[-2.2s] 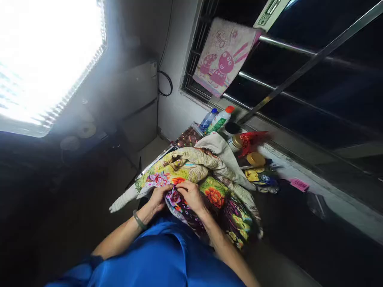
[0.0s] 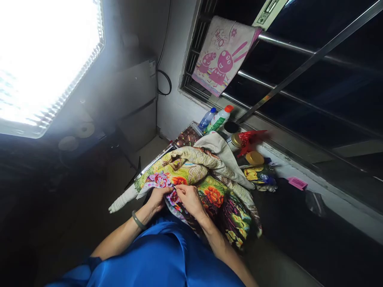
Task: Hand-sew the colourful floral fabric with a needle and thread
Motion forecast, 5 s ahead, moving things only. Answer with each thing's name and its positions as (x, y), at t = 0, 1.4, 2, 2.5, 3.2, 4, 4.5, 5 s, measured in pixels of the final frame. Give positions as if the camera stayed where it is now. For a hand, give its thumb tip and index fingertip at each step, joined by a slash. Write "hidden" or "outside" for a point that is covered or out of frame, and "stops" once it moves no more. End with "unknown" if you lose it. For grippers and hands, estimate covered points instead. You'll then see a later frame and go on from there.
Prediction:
sewing needle with thread: (174, 187) (173, 186) (168, 182) (164, 195) (174, 188) stops
right hand: (177, 188)/(171, 193) (175, 186)/(170, 188) (167, 188)/(162, 189) (164, 196)/(160, 198) (175, 189)/(170, 189) (171, 189)/(172, 191) stops

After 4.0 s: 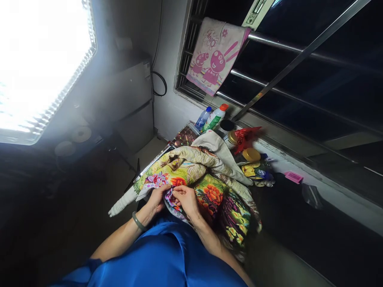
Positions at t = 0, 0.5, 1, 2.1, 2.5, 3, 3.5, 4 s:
sewing needle with thread: (172, 190) (171, 189) (171, 189) (171, 183) (188, 172) (174, 187) stops
right hand: (170, 190)/(171, 191) (170, 188)/(171, 192) (170, 188)/(171, 192) (170, 179)/(174, 181) (185, 172)/(187, 176) (175, 189)/(171, 196) (174, 188)/(170, 192) (174, 189)/(171, 190)

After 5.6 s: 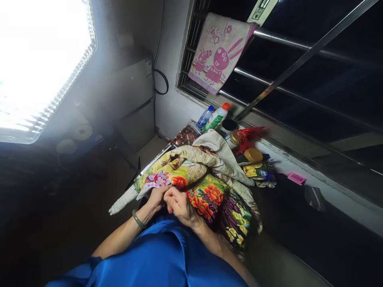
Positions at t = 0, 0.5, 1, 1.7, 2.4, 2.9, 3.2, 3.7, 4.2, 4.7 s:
sewing needle with thread: (165, 197) (174, 184) (174, 184) (174, 183) (173, 184) (174, 184) (173, 182) (161, 194) (162, 198) (175, 186)
left hand: (171, 185)/(166, 186) (176, 187)/(169, 181) (176, 187)/(170, 182) (175, 186)/(170, 180) (176, 184)/(174, 180) (176, 184)/(171, 179) (176, 187)/(170, 182) unknown
right hand: (165, 195)/(161, 200) (176, 185)/(171, 188) (176, 184)/(172, 189) (176, 182)/(172, 187) (174, 183)/(175, 189) (176, 183)/(173, 188) (177, 182)/(171, 186) (158, 192)/(155, 195) (162, 197)/(160, 199) (177, 185)/(171, 187)

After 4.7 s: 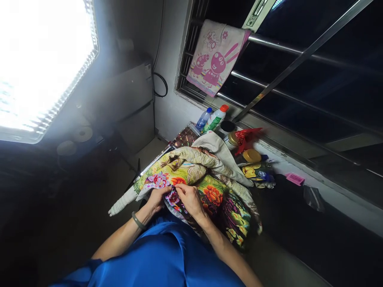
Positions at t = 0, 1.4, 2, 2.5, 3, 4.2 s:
sewing needle with thread: (175, 187) (173, 184) (171, 182) (157, 209) (170, 189) (172, 188)
right hand: (176, 186)/(170, 188) (173, 182)/(172, 188) (175, 184)/(170, 186) (154, 207)/(153, 206) (172, 191)/(166, 194) (170, 187)/(171, 190)

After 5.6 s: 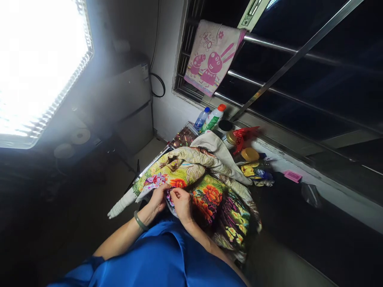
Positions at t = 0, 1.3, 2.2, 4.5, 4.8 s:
sewing needle with thread: (170, 191) (178, 179) (175, 188) (163, 200) (173, 188)
right hand: (171, 190)/(169, 196) (176, 174)/(178, 179) (175, 188)/(171, 194) (166, 192)/(164, 198) (175, 188)/(171, 191)

